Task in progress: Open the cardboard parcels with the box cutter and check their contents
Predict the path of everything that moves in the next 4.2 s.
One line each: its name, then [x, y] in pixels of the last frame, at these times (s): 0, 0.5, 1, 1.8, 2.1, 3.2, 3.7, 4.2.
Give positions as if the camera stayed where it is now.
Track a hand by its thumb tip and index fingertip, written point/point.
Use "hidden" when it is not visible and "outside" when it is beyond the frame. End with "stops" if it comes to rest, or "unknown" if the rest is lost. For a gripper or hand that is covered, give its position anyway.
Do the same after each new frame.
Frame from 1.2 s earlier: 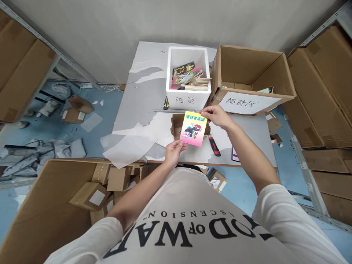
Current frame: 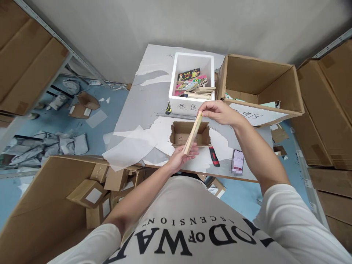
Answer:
yellow and pink booklet: [193, 133] [191, 141] [191, 143] [188, 136] [187, 134] [190, 82] [191, 85] [191, 85]
translucent white wrapping sheet: [130, 150] [130, 150] [130, 150] [130, 150] [130, 150] [129, 147] [136, 145] hidden
left hand: [192, 148]/[195, 146] [186, 155]/[187, 156] [185, 158]/[185, 160] [179, 153]/[181, 155] [180, 150]/[181, 153] [151, 149]/[143, 144] [145, 147]/[147, 148] unknown
right hand: [200, 114]/[198, 116] [192, 126]/[191, 126] [195, 131]/[194, 130] [191, 124]/[192, 125] [191, 121]/[191, 123] [183, 76]/[191, 84] [223, 143]/[224, 140] [198, 148]/[199, 145]

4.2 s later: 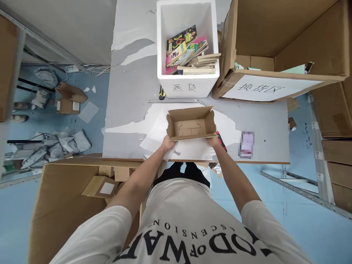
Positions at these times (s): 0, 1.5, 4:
small taped cardboard parcel: [191, 124] [182, 153] [181, 136]
red and black box cutter: [221, 141] [221, 141] [187, 130]
translucent white wrapping sheet: hidden [154, 164] [172, 150]
right hand: [201, 136]/[203, 131] [206, 146]/[207, 145] [196, 135]/[185, 126]

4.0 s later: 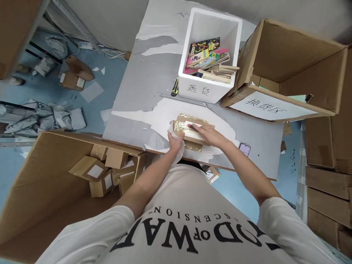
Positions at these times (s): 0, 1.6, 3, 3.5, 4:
small taped cardboard parcel: [193, 131] [194, 132] [271, 232] [230, 216] hidden
red and black box cutter: [195, 128] [233, 141] [220, 144] stops
translucent white wrapping sheet: [175, 144] [176, 145] [228, 193] [219, 194] hidden
left hand: [184, 133]/[173, 130] [185, 133]/[175, 130] [227, 213]/[236, 186] [228, 209]/[227, 188] unknown
right hand: [201, 135]/[193, 125] [233, 149]/[238, 140] unknown

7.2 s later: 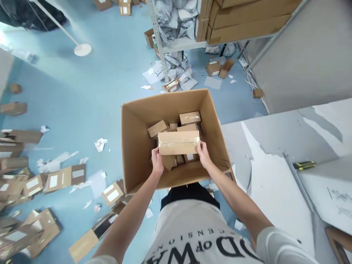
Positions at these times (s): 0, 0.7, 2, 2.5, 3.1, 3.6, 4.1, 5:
small taped cardboard parcel: [179, 142] [215, 169] [300, 233] [274, 217] [292, 229] [285, 223] [276, 216] [292, 226]
left hand: [158, 158]/[160, 152] [189, 177]/[189, 160] [288, 224]/[279, 205] unknown
right hand: [197, 147]/[197, 142] [238, 195]/[234, 180] outside/[299, 251] [273, 245]/[281, 242] [300, 260]/[293, 258] [292, 249]/[282, 250] [266, 239]/[273, 237] [302, 250]/[291, 251]

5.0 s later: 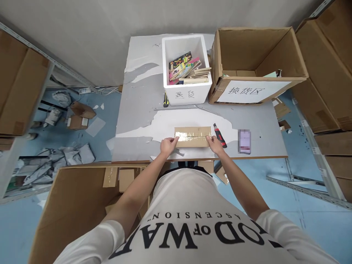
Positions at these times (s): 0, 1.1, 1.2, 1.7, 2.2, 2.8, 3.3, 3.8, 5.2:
left hand: [178, 138]/[176, 145] [176, 143]/[177, 144] [176, 140]/[176, 145] [178, 136]/[177, 143] [179, 151]/[178, 146] [176, 136]/[175, 142] [178, 138]/[176, 145] [176, 148]/[175, 142] [178, 150]/[176, 144]
right hand: [207, 137]/[210, 142] [207, 141]/[209, 142] [207, 140]/[209, 143] [206, 138]/[208, 142] [206, 152]/[207, 143] [209, 136]/[211, 139] [208, 140]/[211, 144] [208, 150]/[208, 142] [205, 150]/[207, 142]

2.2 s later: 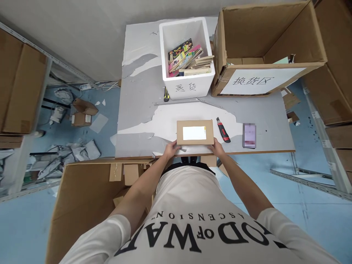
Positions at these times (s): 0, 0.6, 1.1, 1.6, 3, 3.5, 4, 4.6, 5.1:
red and black box cutter: [223, 131] [223, 131] [223, 131] [223, 131] [223, 131] [223, 131] [223, 131] [220, 125] [180, 124]
left hand: [181, 147]/[180, 142] [177, 132]/[176, 138] [179, 134]/[177, 141] [178, 144]/[177, 138] [180, 146]/[178, 140] [177, 134]/[177, 134] [179, 129]/[178, 133] [194, 149]/[195, 137] [194, 150]/[194, 137]
right hand: [209, 147]/[209, 138] [212, 131]/[214, 134] [210, 135]/[213, 139] [211, 145]/[211, 136] [208, 145]/[209, 137] [211, 132]/[212, 132] unknown

